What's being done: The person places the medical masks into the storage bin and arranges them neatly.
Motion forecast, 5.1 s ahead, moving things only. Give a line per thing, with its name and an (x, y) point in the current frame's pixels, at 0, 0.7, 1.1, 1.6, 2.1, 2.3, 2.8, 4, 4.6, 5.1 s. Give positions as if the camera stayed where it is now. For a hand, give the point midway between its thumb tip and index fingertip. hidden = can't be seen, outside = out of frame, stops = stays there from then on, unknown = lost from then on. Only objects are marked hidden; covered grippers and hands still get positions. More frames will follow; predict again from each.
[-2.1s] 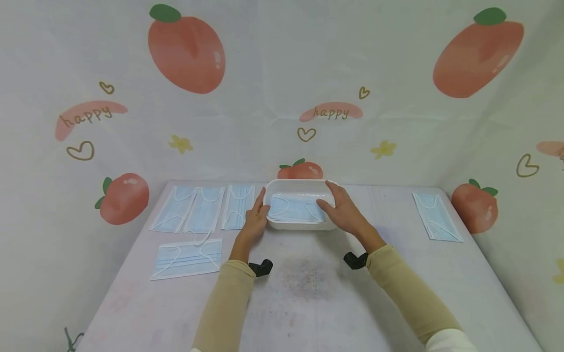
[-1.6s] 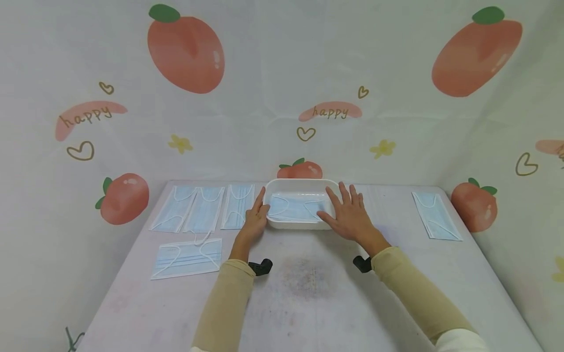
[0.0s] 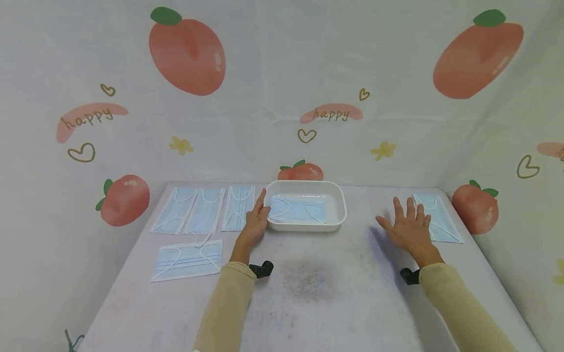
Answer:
light blue medical mask: (438, 217) (438, 217) (438, 217) (438, 217) (434, 214) (432, 214) (429, 214) (427, 213) (419, 208) (412, 202)
right hand: (387, 208) (405, 214) (426, 218) (439, 225) (441, 230) (441, 231) (444, 231) (450, 226) (443, 216) (440, 206)

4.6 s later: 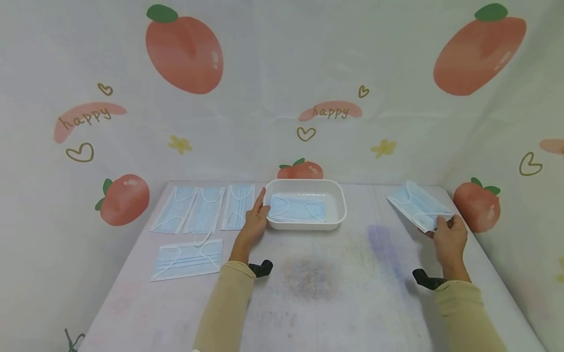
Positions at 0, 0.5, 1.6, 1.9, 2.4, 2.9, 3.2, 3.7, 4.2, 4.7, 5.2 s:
light blue medical mask: (420, 206) (412, 200) (388, 193) (378, 191) (359, 189) (340, 192) (329, 194) (318, 196) (305, 199) (296, 199) (295, 201)
right hand: (443, 215) (441, 204) (426, 192) (415, 189) (393, 183) (371, 184) (360, 184) (345, 186) (329, 188) (320, 188) (316, 190)

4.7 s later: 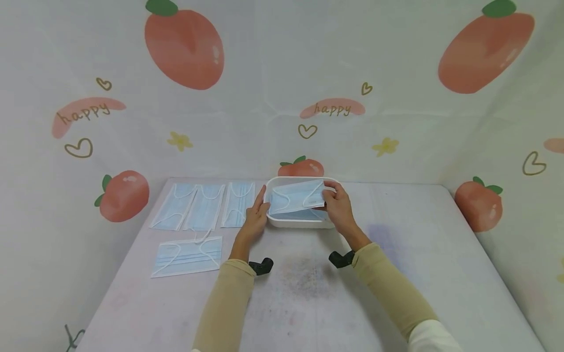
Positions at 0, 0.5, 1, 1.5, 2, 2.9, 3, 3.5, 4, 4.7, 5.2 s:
left hand: (263, 194) (263, 194) (263, 194) (263, 194) (263, 194) (263, 194) (263, 194) (263, 194) (263, 194) (254, 196) (233, 206)
right hand: (322, 187) (317, 188) (321, 186) (323, 185) (318, 190) (335, 205) (335, 205) stops

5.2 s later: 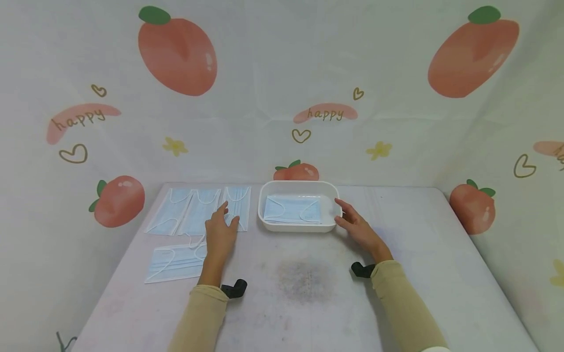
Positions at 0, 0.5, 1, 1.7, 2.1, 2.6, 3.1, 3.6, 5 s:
light blue medical mask: (235, 208) (235, 208) (235, 208) (235, 208) (228, 203) (226, 193) (241, 189) (258, 188) (295, 202)
left hand: (228, 210) (222, 218) (217, 217) (213, 216) (202, 209) (197, 200) (211, 196) (225, 191) (268, 192)

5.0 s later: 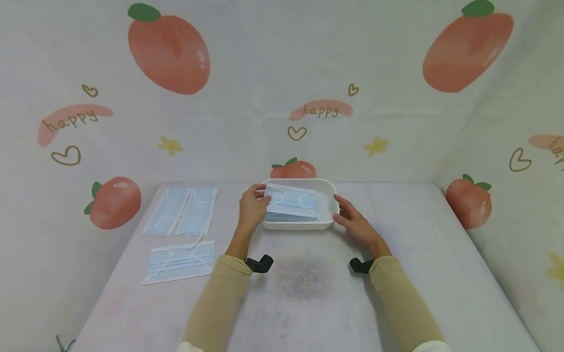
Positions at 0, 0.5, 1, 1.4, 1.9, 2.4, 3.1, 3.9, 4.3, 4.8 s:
left hand: (265, 191) (267, 191) (266, 191) (268, 193) (261, 202) (244, 210) (225, 218) (189, 229) (179, 234) (165, 242)

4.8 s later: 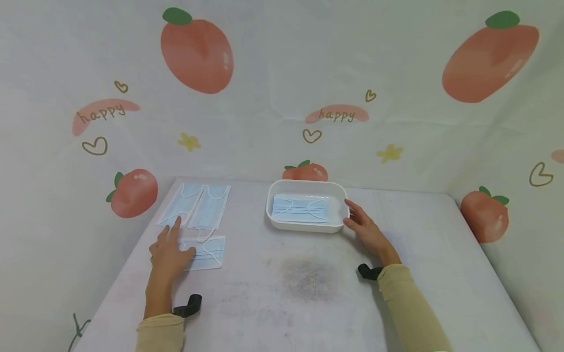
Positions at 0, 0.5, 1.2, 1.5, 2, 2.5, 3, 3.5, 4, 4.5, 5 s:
light blue medical mask: (198, 254) (193, 253) (196, 252) (198, 253) (199, 248) (206, 236) (216, 214) (228, 201) (242, 194) (262, 189) (280, 191)
left hand: (179, 235) (169, 240) (169, 243) (169, 246) (169, 237) (170, 226) (182, 213) (194, 205) (212, 197) (230, 189) (251, 188)

